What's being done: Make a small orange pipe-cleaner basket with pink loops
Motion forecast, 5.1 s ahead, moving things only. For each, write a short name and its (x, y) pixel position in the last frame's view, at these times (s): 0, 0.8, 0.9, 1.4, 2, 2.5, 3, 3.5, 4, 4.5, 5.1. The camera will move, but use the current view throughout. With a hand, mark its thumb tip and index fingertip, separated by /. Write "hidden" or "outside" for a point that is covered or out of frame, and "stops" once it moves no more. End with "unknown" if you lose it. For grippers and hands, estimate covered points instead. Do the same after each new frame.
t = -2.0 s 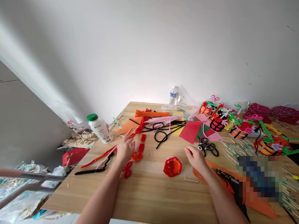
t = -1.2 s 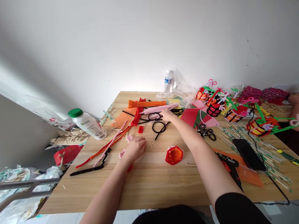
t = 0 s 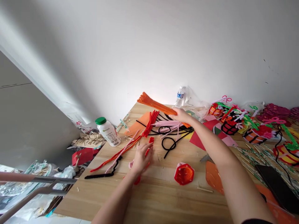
bundle of orange pipe cleaners: (160, 107) (181, 145) (187, 138) (182, 130) (184, 133) stops
single orange pipe cleaner: hidden (161, 146) (148, 137) (125, 141) outside (229, 211) (214, 215) (224, 219) outside outside (206, 209)
orange hexagonal pipe-cleaner basket: (184, 174) (184, 174) (184, 174) (184, 174) (184, 174) (184, 175) (182, 181) (184, 184) (184, 186) (184, 188) (183, 176)
left hand: (152, 148)/(154, 145) (144, 146)/(144, 143) (129, 142)/(126, 140) (104, 147)/(102, 148) (174, 179)/(175, 172) (178, 171)/(179, 164) (181, 175)/(180, 169) (184, 176)/(180, 170) (183, 177)/(183, 170) (185, 175)/(183, 173) (177, 172)/(180, 165)
right hand: (170, 115)/(170, 112) (191, 151)/(192, 149) (194, 144)/(195, 143) (183, 131)/(183, 124) (183, 188)/(180, 186) (193, 161)/(192, 162) (191, 171)/(192, 171) (190, 172)/(190, 174) (185, 172)/(184, 175) (184, 172)/(185, 176) (191, 182)/(196, 175)

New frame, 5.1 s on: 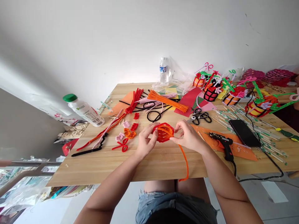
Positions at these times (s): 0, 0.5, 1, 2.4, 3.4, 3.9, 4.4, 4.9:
orange hexagonal pipe-cleaner basket: (164, 133) (162, 133) (163, 138) (167, 138) (167, 141) (166, 137) (168, 143) (167, 144)
left hand: (158, 131)/(161, 126) (156, 142)/(156, 134) unknown
right hand: (171, 138)/(176, 131) (178, 133)/(177, 139) (177, 135)/(177, 141) (171, 131)/(174, 133) (169, 134)/(170, 133) (171, 130)/(173, 132) (169, 132)/(173, 136) (168, 133)/(170, 137)

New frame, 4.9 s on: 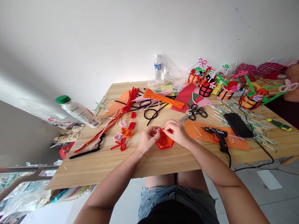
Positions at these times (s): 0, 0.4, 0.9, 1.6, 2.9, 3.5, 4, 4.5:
single orange pipe cleaner: hidden hidden hidden (177, 126) (177, 131) (179, 129) (174, 114) (183, 113)
orange hexagonal pipe-cleaner basket: (164, 139) (163, 134) (166, 136) (164, 134) (165, 129) (167, 128) (167, 128) (162, 129)
left hand: (161, 133)/(157, 136) (157, 132)/(154, 136) (161, 132)/(157, 137) (158, 128)/(159, 128) (159, 129)/(156, 131) (162, 132)/(159, 127) (162, 134)/(164, 127) (152, 122)/(158, 126)
right hand: (165, 129)/(167, 133) (167, 126)/(168, 127) (168, 124)/(167, 125) (171, 125)/(168, 125) (170, 122)/(171, 122) (172, 120)/(172, 124) (176, 116)/(176, 116) (201, 104)/(200, 108)

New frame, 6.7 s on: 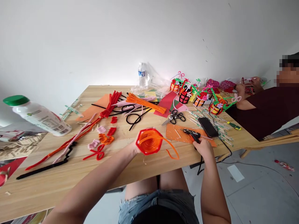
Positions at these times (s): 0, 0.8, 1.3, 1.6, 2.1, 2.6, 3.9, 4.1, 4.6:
single orange pipe cleaner: (169, 143) (176, 132) (142, 139) (144, 141) (146, 142) (145, 143) (153, 141) stops
orange hexagonal pipe-cleaner basket: (149, 141) (161, 132) (142, 141) (144, 143) stops
black hot glue gun: (194, 136) (223, 133) (163, 142) (160, 142) (161, 142) (161, 142) (169, 141) stops
left hand: (153, 127)/(157, 133) (161, 116)/(165, 124) (143, 125)/(150, 129) (145, 128)/(151, 132) (145, 129)/(153, 132) (145, 130)/(153, 131) (144, 130)/(151, 132) stops
right hand: (194, 141)/(196, 140) (211, 144)/(208, 135) (165, 151)/(159, 151) (162, 151)/(157, 153) (162, 151)/(159, 154) (161, 151)/(159, 155) (169, 150)/(164, 151) stops

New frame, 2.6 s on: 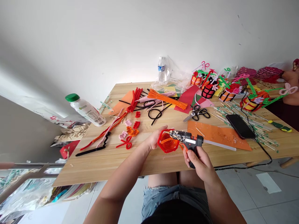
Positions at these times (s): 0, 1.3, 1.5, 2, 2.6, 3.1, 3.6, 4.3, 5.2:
single orange pipe cleaner: (168, 139) (176, 139) (177, 139) (178, 138) (180, 138) (181, 138) (181, 139) (184, 139) (181, 132)
orange hexagonal pipe-cleaner basket: (168, 141) (168, 139) (168, 139) (168, 139) (168, 140) (167, 137) (167, 137) (167, 137) (166, 132)
black hot glue gun: (188, 140) (197, 140) (196, 140) (195, 140) (196, 140) (203, 144) (200, 144) (203, 143) (199, 145)
left hand: (168, 126)/(176, 128) (167, 126)/(174, 129) (167, 126)/(173, 129) (168, 126)/(174, 129) (169, 127)/(173, 131) (168, 124)/(168, 128) (168, 124)/(168, 128) (169, 124)/(168, 129) (165, 119)/(168, 126)
right hand: (188, 150)/(185, 153) (197, 149)/(191, 150) (196, 149)/(190, 150) (195, 148)/(190, 148) (196, 149)/(190, 148) (203, 154)/(196, 153) (200, 153)/(196, 154) (203, 152)/(197, 153) (198, 154)/(194, 157)

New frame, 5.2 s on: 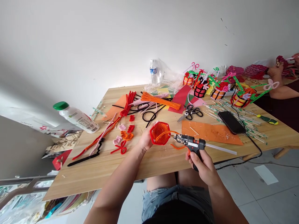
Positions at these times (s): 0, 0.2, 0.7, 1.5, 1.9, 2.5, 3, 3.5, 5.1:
black hot glue gun: (191, 144) (190, 144) (191, 144) (189, 149) (186, 149) (187, 150) (184, 151) (181, 150) (220, 129)
right hand: (191, 153)/(187, 155) (190, 152)/(187, 156) (190, 152)/(187, 153) (190, 159)/(185, 160) (187, 159)/(184, 160) (187, 160)/(186, 163) (185, 161)/(180, 165) (180, 161)/(175, 155) (217, 134)/(214, 137)

